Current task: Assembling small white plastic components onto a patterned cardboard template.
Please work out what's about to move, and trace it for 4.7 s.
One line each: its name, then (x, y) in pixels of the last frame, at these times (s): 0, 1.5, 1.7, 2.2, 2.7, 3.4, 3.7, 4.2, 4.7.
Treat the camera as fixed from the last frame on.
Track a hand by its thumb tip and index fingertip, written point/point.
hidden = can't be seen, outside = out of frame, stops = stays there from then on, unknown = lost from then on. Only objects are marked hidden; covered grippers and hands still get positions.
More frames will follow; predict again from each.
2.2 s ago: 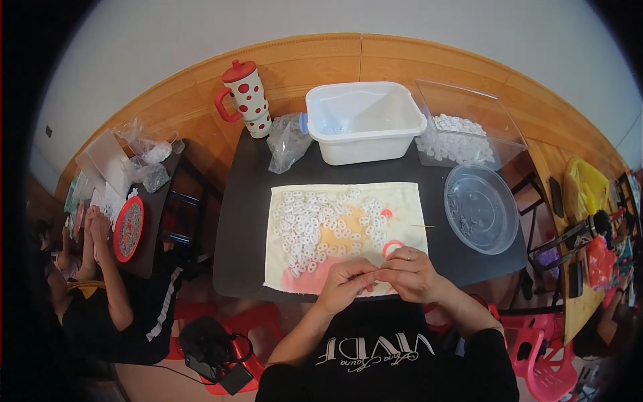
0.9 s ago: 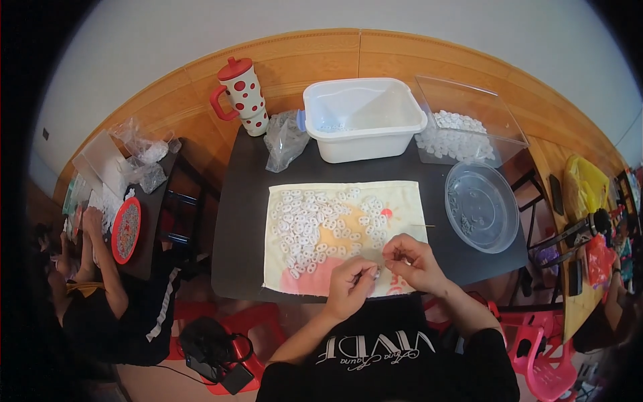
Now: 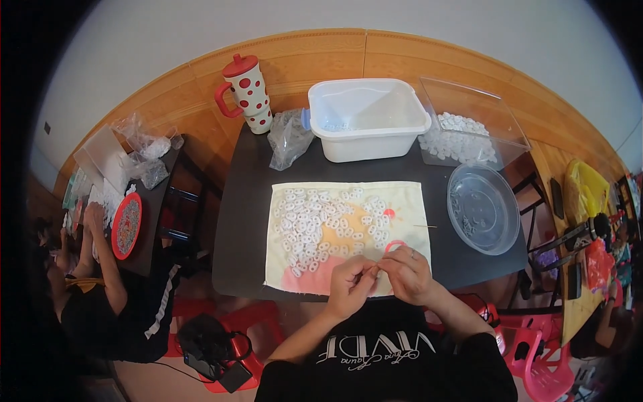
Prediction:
left hand: (376, 270)/(380, 270) (374, 272)/(378, 267) (375, 273)/(377, 270) (376, 270)/(378, 270) (376, 266)/(378, 265) (372, 270)/(377, 250) (371, 271)/(374, 247) (372, 272)/(375, 250) (373, 273)/(374, 256)
right hand: (389, 266)/(383, 263) (387, 271)/(392, 254) (387, 272)/(393, 255) (386, 267)/(390, 249) (397, 251)/(397, 238) (387, 261)/(388, 253) (385, 263)/(383, 257) (384, 263)/(383, 259) (379, 266)/(376, 263)

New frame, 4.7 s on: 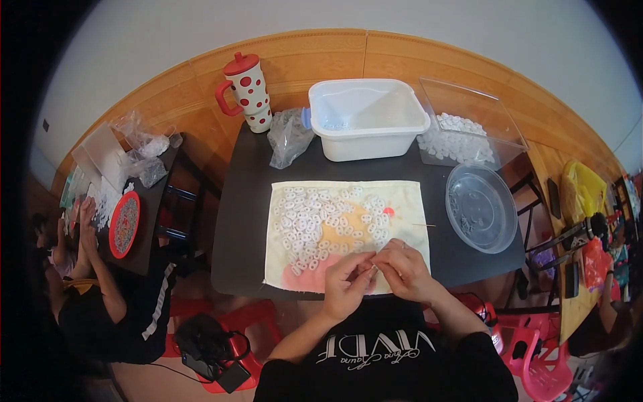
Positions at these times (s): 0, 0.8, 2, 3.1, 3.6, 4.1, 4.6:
small white plastic piece: (373, 267) (361, 261) (361, 261) (363, 262) (361, 259) hidden hidden
left hand: (372, 272)/(373, 254) (356, 266)/(355, 255) (356, 264)/(356, 252) (360, 266)/(358, 250) (360, 265)/(358, 249) (360, 264)/(364, 255) (362, 266)/(364, 259)
right hand: (379, 264)/(375, 261) (367, 238)/(362, 230) (382, 264)/(378, 260) (371, 253)/(366, 246) (370, 261)/(365, 252) (380, 263)/(369, 258) (381, 265)/(372, 261)

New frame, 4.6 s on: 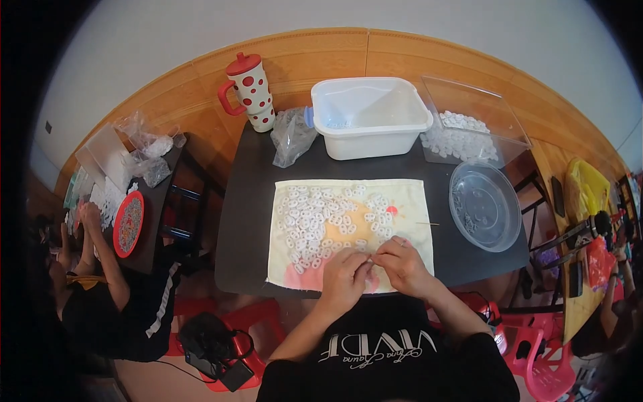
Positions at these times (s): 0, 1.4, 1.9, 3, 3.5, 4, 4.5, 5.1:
left hand: (365, 265)/(367, 257) (364, 267)/(365, 258) (361, 264)/(364, 255) (361, 277)/(367, 268) (354, 268)/(357, 253) (346, 217)/(352, 208) (352, 232)/(357, 226) (360, 257)/(366, 247)
right hand: (384, 264)/(375, 260) (384, 266)/(377, 259) (466, 151)/(465, 151) (414, 246)/(411, 243) (402, 248)/(400, 246) (402, 253)/(401, 250) (400, 245)/(400, 244) (378, 253)/(373, 242)

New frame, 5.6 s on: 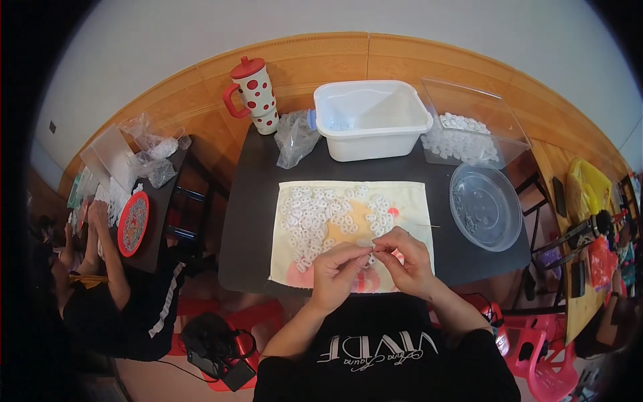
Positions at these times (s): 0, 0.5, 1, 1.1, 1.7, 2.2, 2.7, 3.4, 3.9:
small white plastic piece: (370, 259) (371, 259) (373, 264) (374, 264) (372, 262) (368, 257) (350, 245) (356, 248) (370, 263)
left hand: (365, 257)/(371, 248) (365, 257)/(371, 248) (368, 261)/(371, 256) (367, 261)/(369, 255) (368, 257)/(369, 236) (362, 257)/(367, 243) (344, 248)/(346, 245) (350, 250)/(352, 245) (364, 264)/(364, 238)
right hand: (378, 254)/(375, 242) (378, 254)/(375, 246) (380, 258)/(372, 253) (380, 258)/(372, 252) (385, 258)/(375, 243) (380, 257)/(374, 242) (372, 267)/(369, 258) (373, 263)/(364, 253) (377, 251)/(373, 245)

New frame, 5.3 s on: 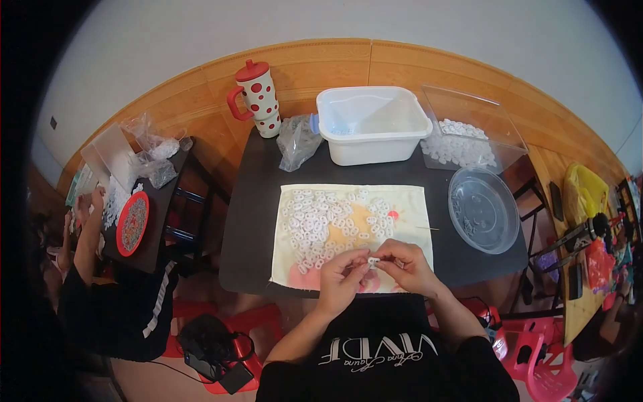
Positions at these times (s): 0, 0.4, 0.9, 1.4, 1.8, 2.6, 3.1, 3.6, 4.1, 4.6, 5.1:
left hand: (367, 266)/(369, 252) (363, 268)/(370, 257) (358, 274)/(363, 269) (358, 276)/(361, 270) (359, 277)/(360, 273) (359, 276)/(365, 270) (355, 270)/(355, 265) (353, 261)/(354, 257) (360, 264)/(362, 260) stops
right hand: (378, 265)/(374, 259) (379, 267)/(373, 264) (374, 278)/(371, 273) (375, 280)/(372, 276) (375, 280)/(372, 278) (394, 239)/(386, 235) (362, 247)/(356, 241) (368, 262)/(365, 255) (465, 196)/(465, 190) (460, 197)/(456, 192) (376, 259)/(373, 256)

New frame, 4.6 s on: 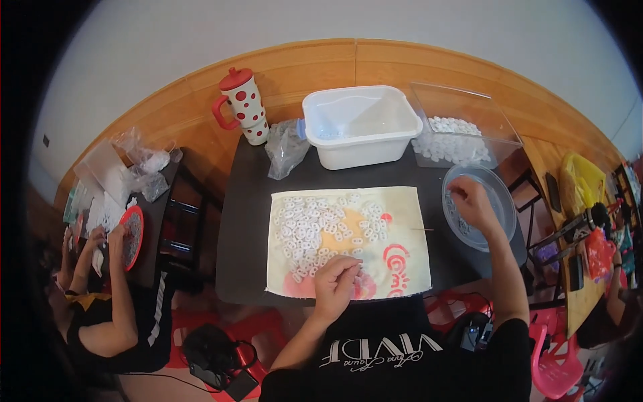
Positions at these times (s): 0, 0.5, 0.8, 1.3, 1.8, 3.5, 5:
left hand: (354, 268)/(358, 263) (357, 267)/(361, 267) (358, 267)/(361, 267) (359, 268)/(360, 269) (359, 268)/(360, 267) (358, 268)/(360, 269) (358, 271)/(349, 248)
right hand: (455, 195)/(451, 190) (370, 263)/(368, 260) (371, 266)/(369, 262) (369, 267)/(370, 264) (368, 264)/(360, 258) stops

